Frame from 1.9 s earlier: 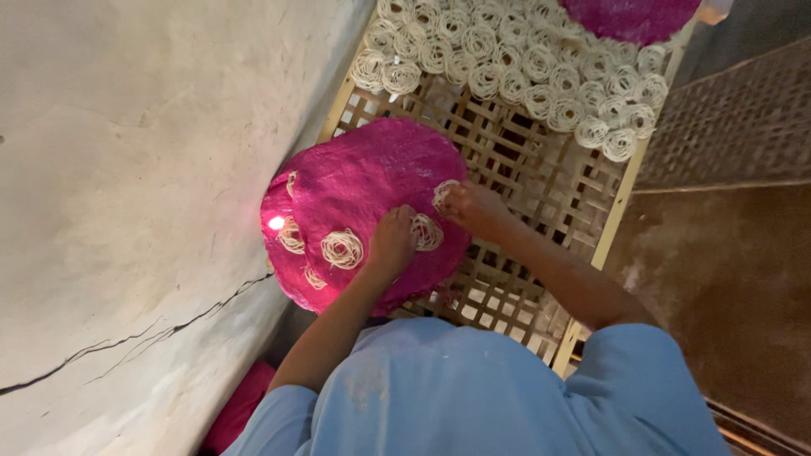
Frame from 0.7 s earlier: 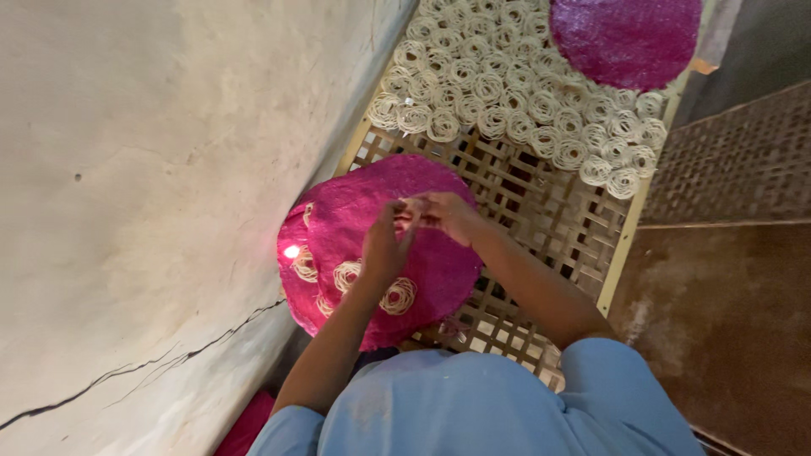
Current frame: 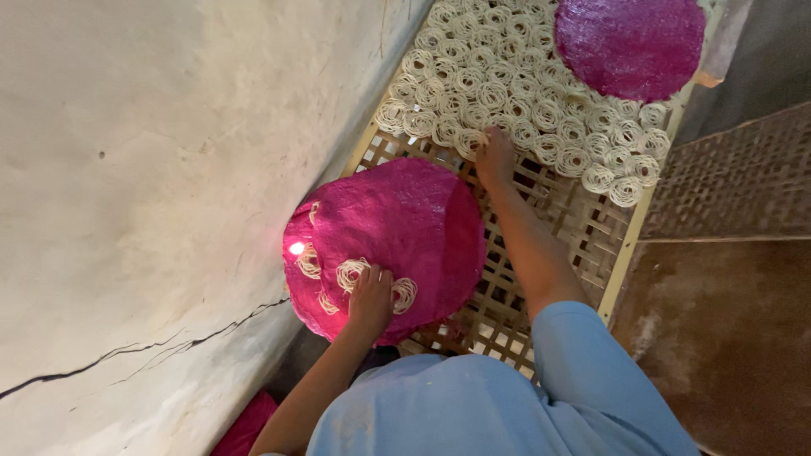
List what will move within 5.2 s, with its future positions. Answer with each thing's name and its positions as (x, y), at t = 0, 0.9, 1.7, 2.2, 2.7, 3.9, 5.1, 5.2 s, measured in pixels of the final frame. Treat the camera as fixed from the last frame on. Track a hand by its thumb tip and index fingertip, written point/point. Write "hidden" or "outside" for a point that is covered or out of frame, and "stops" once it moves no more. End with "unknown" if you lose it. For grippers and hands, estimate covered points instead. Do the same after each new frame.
round pink plastic sheet: (398, 251) (398, 251) (398, 251) (391, 244) (385, 230) (617, 74) stops
white noodle coil: (402, 295) (497, 158) stops
white noodle coil: (352, 275) (357, 274) (444, 269) (522, 163) stops
white noodle coil: hidden hidden hidden hidden hidden (418, 227) (543, 174) (543, 174)
white noodle coil: hidden hidden hidden hidden hidden (388, 193) (392, 186) (414, 184)
left hand: (392, 291)/(388, 280) (355, 278)/(347, 255) (435, 285)/(432, 267) (445, 307)/(440, 261) (409, 259)/(411, 253) (410, 219)/(409, 202) (402, 175)/(391, 168) (430, 181)/(422, 171)
right hand: (480, 142)/(486, 126) (502, 149)/(501, 135) (442, 258)/(433, 257) (524, 151)/(528, 145) (479, 189)/(475, 192) (484, 201)/(488, 191) (534, 179)/(555, 162) (496, 189)/(495, 186)

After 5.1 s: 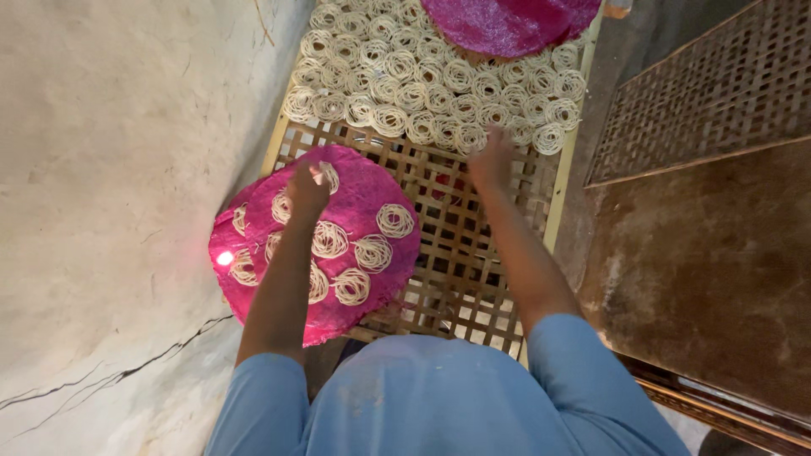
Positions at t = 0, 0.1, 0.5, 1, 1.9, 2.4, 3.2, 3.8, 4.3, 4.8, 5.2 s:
round pink plastic sheet: (332, 243) (332, 243) (332, 243) (332, 243) (332, 243) (332, 243) (332, 243) (332, 243) (324, 242) (419, 204) (684, 204)
stack of pink sheets with noodle coils: (231, 269) (231, 269) (231, 269) (231, 269) (231, 269) (231, 269) (231, 269) (231, 269) (240, 273) (329, 243) (430, 239)
white noodle coil: (324, 177) (344, 171) (490, 159) (496, 148) (496, 148) (496, 148) (496, 148) (496, 148) (496, 148) hidden hidden
white noodle coil: (394, 220) (394, 220) (394, 220) (397, 219) (518, 156) (519, 156) (519, 156) (519, 156) (519, 156) hidden hidden
white noodle coil: (373, 253) (373, 253) (373, 253) (373, 253) (371, 249) (429, 255) (488, 201) (546, 168) stops
white noodle coil: (284, 206) (284, 206) (284, 206) (284, 206) (284, 206) (284, 206) (284, 206) (284, 206) (284, 206) (318, 202) (345, 199)
white noodle coil: (275, 247) (275, 247) (275, 247) (275, 247) (275, 247) (275, 247) (275, 247) (275, 247) (275, 247) (312, 245) (341, 243)
white noodle coil: (328, 239) (328, 239) (328, 239) (328, 239) (328, 239) (328, 239) (328, 239) (328, 239) (328, 239) (363, 236) (391, 233)
white noodle coil: (316, 284) (316, 284) (316, 284) (316, 284) (316, 284) (316, 284) (316, 284) (316, 284) (316, 284) (347, 278) (372, 273)
white noodle coil: (351, 286) (351, 286) (351, 286) (351, 286) (351, 286) (351, 286) (351, 286) (351, 286) (351, 286) (385, 281) (414, 276)
left hand: (334, 164)/(321, 159) (362, 165)/(353, 156) (402, 223)/(395, 191) (396, 210)/(388, 201) (360, 243)/(349, 231) (420, 245)/(410, 226) (321, 228)/(309, 218) (305, 253)/(289, 240) (271, 303)/(252, 304) (301, 266)/(297, 242) (381, 257)/(388, 222)
right hand: (468, 144)/(485, 123) (433, 161)/(433, 158) (486, 146)/(482, 142) (490, 155)/(502, 132) (529, 142)/(535, 129) (473, 214)/(467, 208) (488, 194)/(490, 181) (554, 159)/(573, 137) (396, 214)/(403, 193) (478, 188)/(481, 168) (735, 140)/(725, 80)

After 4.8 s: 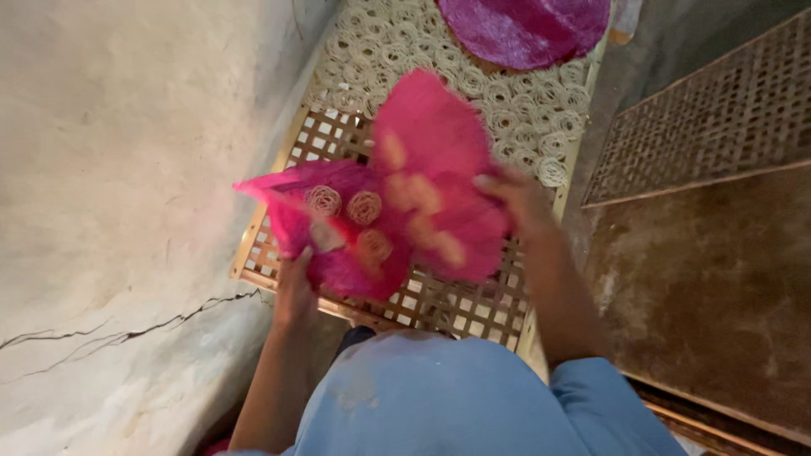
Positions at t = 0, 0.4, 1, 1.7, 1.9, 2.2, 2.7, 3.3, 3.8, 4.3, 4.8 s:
round pink plastic sheet: (438, 177) (690, 146) (448, 212) (406, 210) (356, 223) (324, 229) (328, 232) (326, 216) (319, 224) (310, 208) (310, 211)
stack of pink sheets with noodle coils: (340, 228) (437, 230) (470, 251) stops
white noodle coil: (330, 190) (354, 189) (394, 188) (376, 194) (378, 179) (343, 128) (320, 122) (313, 118) stops
white noodle coil: (323, 231) (349, 231) (390, 231) (377, 243) (331, 249) (286, 261) (292, 263) (337, 202) (347, 130) (337, 124) (337, 124)
white noodle coil: (371, 223) (399, 221) (442, 219) (381, 227) (366, 229) (324, 237) (331, 240) (329, 228) (321, 231) (325, 230) (324, 224)
white noodle coil: (352, 261) (379, 258) (419, 252) (397, 272) (359, 276) (327, 284) (334, 288) (329, 284) (324, 280) (320, 275) (316, 269)
white noodle coil: (391, 269) (419, 266) (460, 262) (429, 270) (400, 268) (367, 270) (373, 274) (367, 267) (364, 265) (352, 262) (349, 265)
left hand: (308, 253)/(305, 229) (389, 245)/(397, 214) (385, 234)/(383, 230) (355, 229)/(366, 211) (298, 237)/(312, 226) (264, 253)/(262, 249) (277, 274)/(274, 275) (281, 250)/(289, 245) (278, 260)/(282, 264) (299, 245)/(312, 230) (286, 252)/(301, 237)
right hand: (484, 188)/(488, 171) (729, 138)/(721, 86) (547, 214)/(535, 191) (380, 204)/(386, 194) (396, 167)/(389, 168) (351, 116)/(352, 125) (334, 115)/(339, 103) (355, 192)/(350, 190) (359, 116)/(363, 106) (335, 231)/(335, 221) (336, 227)/(333, 227)

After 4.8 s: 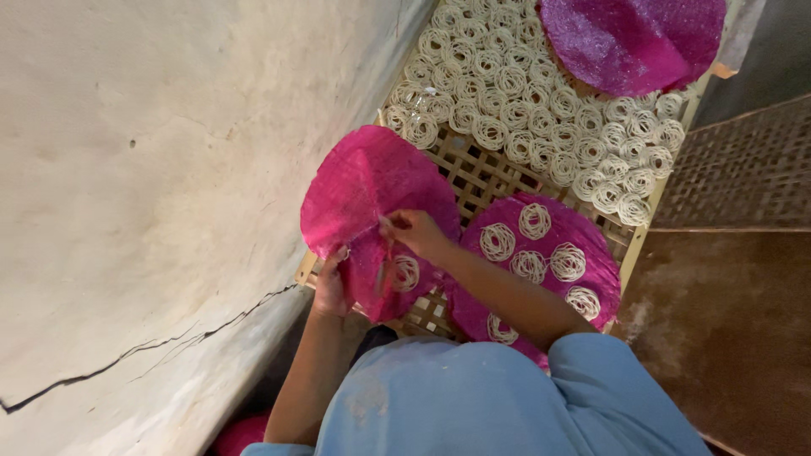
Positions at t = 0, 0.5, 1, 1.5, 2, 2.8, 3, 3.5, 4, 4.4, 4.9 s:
round pink plastic sheet: (380, 218) (362, 211) (363, 209) (368, 205) (361, 217) (368, 209) (370, 224) (367, 226) (370, 222) (369, 224) (494, 86)
white noodle coil: (385, 228) (444, 142) stops
white noodle coil: (363, 268) (359, 262) (364, 259) (450, 193) (468, 152) stops
white noodle coil: (404, 272) (398, 246) (398, 245) (416, 239) (390, 259) (471, 205) (506, 171) (494, 163) stops
left hand: (340, 249)/(353, 234) (313, 264)/(318, 259) (340, 271)/(337, 263) (335, 272)/(336, 262) (343, 281)/(334, 273) (343, 257)/(347, 250) (332, 272)/(334, 265) (329, 276)/(333, 268) (334, 265)/(333, 254) (333, 267)/(335, 257) (385, 265)/(370, 230)
right hand: (389, 228)/(384, 226) (452, 131)/(449, 129) (434, 151)/(442, 138) (458, 183)/(453, 181) (472, 147)/(481, 135) (480, 188)/(469, 191) (503, 158)/(499, 152) (491, 159)/(501, 140) (489, 151)/(492, 147) (486, 154)/(490, 138) (552, 95)/(539, 84)

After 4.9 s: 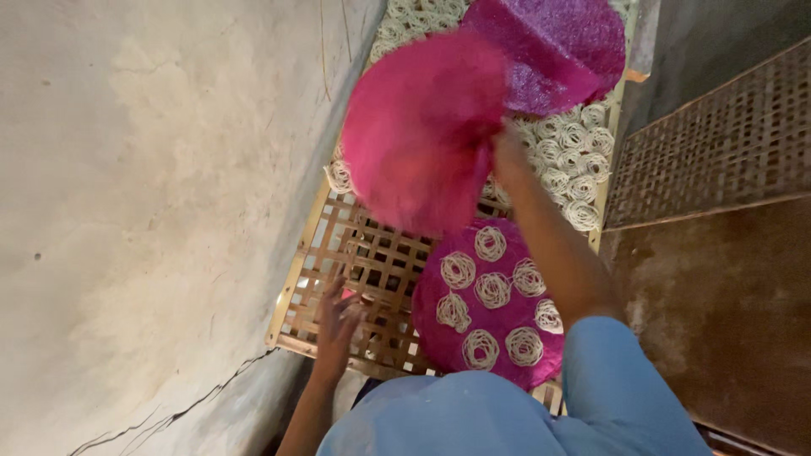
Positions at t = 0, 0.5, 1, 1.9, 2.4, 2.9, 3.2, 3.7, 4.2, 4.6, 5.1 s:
round pink plastic sheet: (424, 129) (525, 103) stops
stack of pink sheets with noodle coils: (494, 301) (494, 301) (502, 300) (386, 293) stops
white noodle coil: (490, 243) (490, 243) (486, 239) (492, 211) (467, 200) stops
white noodle coil: (528, 277) (528, 277) (528, 277) (528, 277) (528, 277) (407, 259) (432, 261) (500, 208) stops
white noodle coil: (550, 315) (550, 315) (550, 315) (550, 315) (550, 315) (550, 315) (550, 315) (550, 315) (438, 288) (446, 284) (522, 217)
left hand: (359, 312)/(342, 279) (387, 314)/(383, 293) (423, 292)/(410, 272) (309, 301)/(290, 291) (394, 258)/(384, 239) (397, 242)/(384, 244) (430, 260)/(422, 249) (429, 285)/(424, 265) (425, 279)/(418, 267) (449, 282)/(442, 275) (374, 278)/(361, 257)
right hand: (486, 125)/(473, 118) (504, 104)/(501, 107) (467, 239)/(475, 233) (495, 190)/(492, 187) (466, 197)/(472, 178) (440, 253)/(443, 244) (435, 242)/(428, 246) (501, 191)/(495, 186) (498, 204)/(499, 186) (477, 255)/(472, 265) (520, 201)/(518, 193)

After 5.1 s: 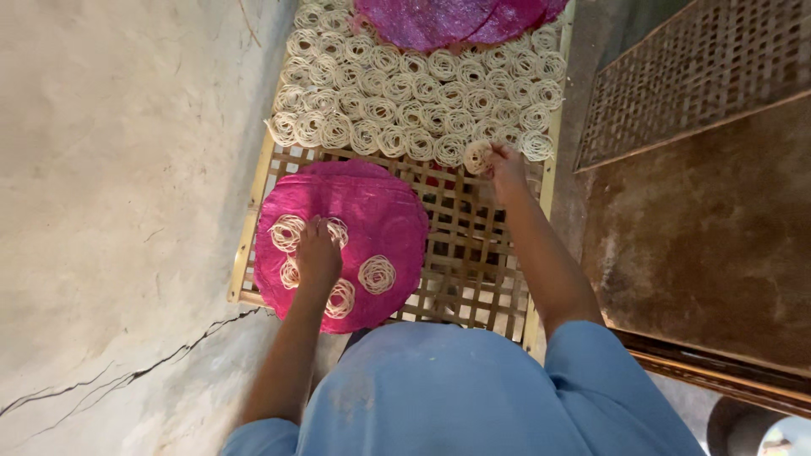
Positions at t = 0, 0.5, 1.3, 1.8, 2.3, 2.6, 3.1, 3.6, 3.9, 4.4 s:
white noodle coil: (332, 233) (331, 235) (502, 168) stops
white noodle coil: (376, 274) (376, 274) (376, 274) (379, 272) (375, 272) (375, 274) (494, 217) (530, 171) stops
left hand: (341, 236)/(325, 215) (329, 230)/(319, 221) (383, 275)/(372, 248) (368, 263)/(361, 257) (362, 269)/(349, 256) (372, 274)/(366, 265) (417, 285)/(415, 270) (421, 277)/(414, 248) (414, 274)/(410, 249) (422, 257)/(417, 245)
right hand: (481, 143)/(479, 135) (468, 170)/(483, 149) (505, 153)/(503, 146) (506, 162)/(516, 147) (410, 273)/(407, 267) (410, 271)/(405, 268) (506, 200)/(495, 200) (531, 160)/(537, 145) (536, 173)/(554, 148) (449, 216)/(443, 214)

